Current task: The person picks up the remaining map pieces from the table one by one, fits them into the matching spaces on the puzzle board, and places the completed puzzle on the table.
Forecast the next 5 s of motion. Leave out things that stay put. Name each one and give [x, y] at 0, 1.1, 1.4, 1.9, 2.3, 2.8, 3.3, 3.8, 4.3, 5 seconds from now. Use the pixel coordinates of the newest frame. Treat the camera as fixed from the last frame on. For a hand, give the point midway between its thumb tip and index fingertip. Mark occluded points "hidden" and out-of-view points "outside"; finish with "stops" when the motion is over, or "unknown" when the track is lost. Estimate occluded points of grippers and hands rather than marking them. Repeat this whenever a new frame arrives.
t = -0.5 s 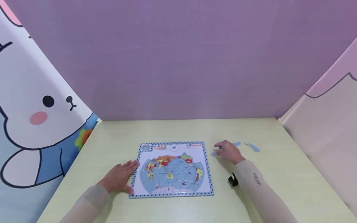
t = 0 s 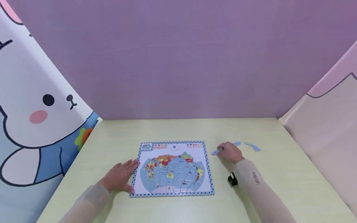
light blue curved map puzzle piece: [215, 152] [215, 153] [216, 153] [215, 155] [214, 154] [213, 152] [206, 150] [197, 153] [195, 152] [188, 151]
right hand: [216, 152] [216, 154] [216, 154] [216, 155] [216, 154] [215, 152] [207, 149] [199, 150] [196, 150] [190, 148]

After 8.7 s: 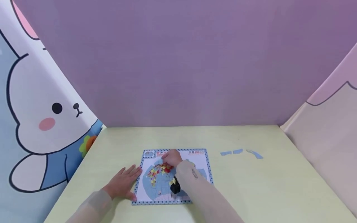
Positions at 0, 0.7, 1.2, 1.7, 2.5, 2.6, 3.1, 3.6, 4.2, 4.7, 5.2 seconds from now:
right hand: [160, 161] [159, 161] [158, 161] [154, 162] [155, 163] [155, 162] [166, 156] [207, 149] [223, 150] [229, 151] [228, 155]

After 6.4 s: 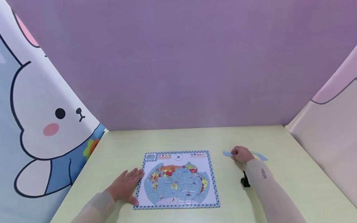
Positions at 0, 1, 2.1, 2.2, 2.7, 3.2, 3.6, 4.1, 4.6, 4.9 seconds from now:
light blue oblong map puzzle piece: [228, 154] [206, 152] [179, 158] [178, 158] [173, 158] [170, 160] [168, 160] stops
right hand: [231, 156] [211, 153] [183, 158] [181, 158] [176, 158] [172, 159] [170, 159] [169, 160] stops

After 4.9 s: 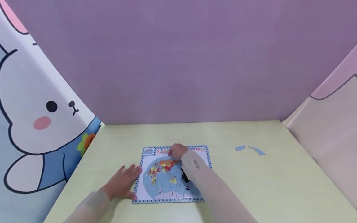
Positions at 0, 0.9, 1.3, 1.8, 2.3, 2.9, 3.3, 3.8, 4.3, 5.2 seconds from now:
right hand: [168, 158] [167, 158] [167, 160] [168, 156] [178, 154] [195, 152] [201, 153] [210, 154] [226, 153] [242, 151]

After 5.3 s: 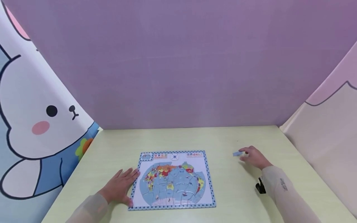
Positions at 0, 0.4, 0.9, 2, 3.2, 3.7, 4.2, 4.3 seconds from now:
short light blue map puzzle piece: [238, 154] [238, 154] [237, 154] [238, 154] [227, 160] [215, 163] [209, 162] [207, 162]
right hand: [239, 156] [239, 154] [239, 155] [239, 158] [230, 163] [217, 164] [211, 163] [209, 163]

